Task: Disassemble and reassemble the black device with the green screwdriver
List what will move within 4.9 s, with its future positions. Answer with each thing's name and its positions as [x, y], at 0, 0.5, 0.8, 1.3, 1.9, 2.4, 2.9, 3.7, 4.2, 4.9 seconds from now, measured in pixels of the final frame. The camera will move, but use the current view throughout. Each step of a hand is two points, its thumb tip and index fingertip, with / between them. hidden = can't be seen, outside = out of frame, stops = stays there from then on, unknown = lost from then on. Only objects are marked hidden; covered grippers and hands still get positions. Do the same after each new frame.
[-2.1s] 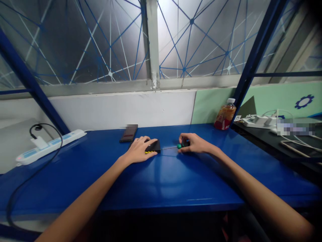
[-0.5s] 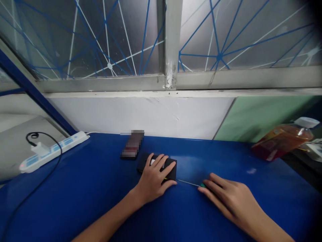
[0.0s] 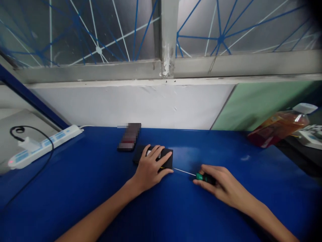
green and black screwdriver: [199, 177] [196, 183] [194, 183] [195, 184] [196, 183] [196, 182] [196, 180] [195, 166] [195, 164] [195, 162]
left hand: [171, 171]/[172, 154] [167, 176]/[169, 158] [166, 176]/[168, 158] [165, 176]/[168, 159] [167, 175]/[169, 158] [169, 174]/[171, 156] [168, 175]/[170, 158] [167, 176]/[170, 157] [169, 174]/[171, 155] [169, 172]/[171, 153]
right hand: [197, 182]/[202, 183] [192, 187]/[198, 191] [191, 185]/[200, 192] [191, 186]/[200, 193] [192, 188]/[200, 192] [191, 184]/[200, 190] [191, 183]/[195, 185] [192, 168]/[200, 173] [191, 164]/[199, 172] [191, 163]/[199, 170]

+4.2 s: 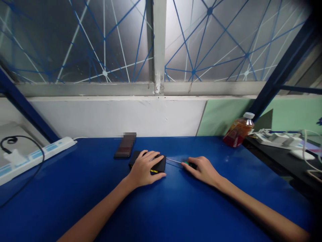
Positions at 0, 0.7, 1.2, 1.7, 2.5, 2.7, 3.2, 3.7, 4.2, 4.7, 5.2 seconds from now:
left hand: [165, 175]/[165, 157] [164, 173]/[165, 156] [164, 173]/[165, 156] [166, 176]/[165, 158] [168, 179]/[166, 160] [171, 180]/[167, 162] [173, 182]/[171, 160] [172, 177]/[171, 159] [173, 175]/[171, 156] stops
right hand: [183, 164]/[190, 171] [183, 163]/[190, 170] [183, 162]/[189, 168] [186, 165]/[190, 163] stops

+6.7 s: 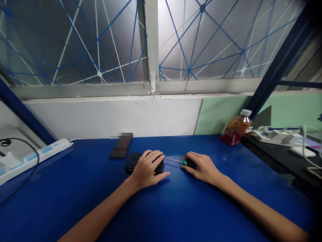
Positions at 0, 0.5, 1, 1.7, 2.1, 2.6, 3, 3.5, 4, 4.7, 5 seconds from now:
green and black screwdriver: [185, 163] [184, 163] [185, 161] [191, 152] [191, 154] [186, 170] [186, 169] [186, 169] [187, 169] [187, 171] [186, 174]
left hand: [169, 174]/[167, 157] [171, 181]/[168, 163] [170, 178]/[170, 160] [174, 180]/[178, 163] [173, 183]/[176, 167] [163, 174]/[164, 155] stops
right hand: [183, 165]/[187, 164] [183, 165]/[186, 162] [185, 163]/[184, 161] [190, 154]/[190, 152] [190, 154]/[190, 155] [182, 170]/[189, 175] [182, 170]/[190, 175] [181, 170]/[189, 174] [182, 174]/[187, 170] [183, 175]/[186, 172] [181, 176]/[189, 176]

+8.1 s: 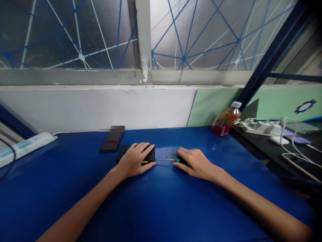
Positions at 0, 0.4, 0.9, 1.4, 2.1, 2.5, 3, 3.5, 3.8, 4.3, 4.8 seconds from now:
green and black screwdriver: [177, 159] [176, 160] [177, 162] [178, 160] [177, 161] [176, 159] [180, 168] [180, 165] [181, 163] [180, 161] [180, 159]
left hand: [155, 163]/[156, 146] [155, 163]/[155, 146] [155, 163]/[155, 147] [155, 163]/[156, 147] [157, 163]/[156, 146] [156, 162]/[156, 146] [159, 167]/[159, 150] [158, 166]/[158, 149] [159, 165]/[158, 148] [159, 166]/[161, 149] [159, 166]/[161, 149]
right hand: [175, 164]/[180, 161] [175, 161]/[176, 158] [174, 165]/[180, 163] [174, 163]/[179, 160] [175, 165]/[180, 162] [174, 163]/[177, 162] [175, 164]/[184, 174] [175, 171]/[181, 167] [176, 168]/[183, 165] [177, 166]/[183, 162] [178, 160]/[182, 162]

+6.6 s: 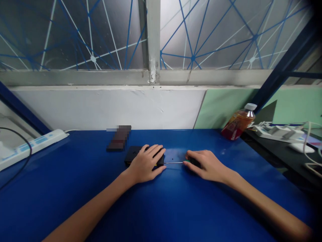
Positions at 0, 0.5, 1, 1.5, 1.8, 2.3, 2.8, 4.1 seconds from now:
green and black screwdriver: [187, 161] [188, 165] [188, 166] [188, 165] [188, 163] [188, 165] [188, 163] [194, 155]
right hand: [184, 163]/[188, 163] [184, 168]/[189, 165] [186, 170]/[193, 168] [186, 169]/[194, 167] [186, 166]/[192, 167] [187, 169]/[189, 164] [186, 167]/[192, 165] [191, 156]/[197, 159]

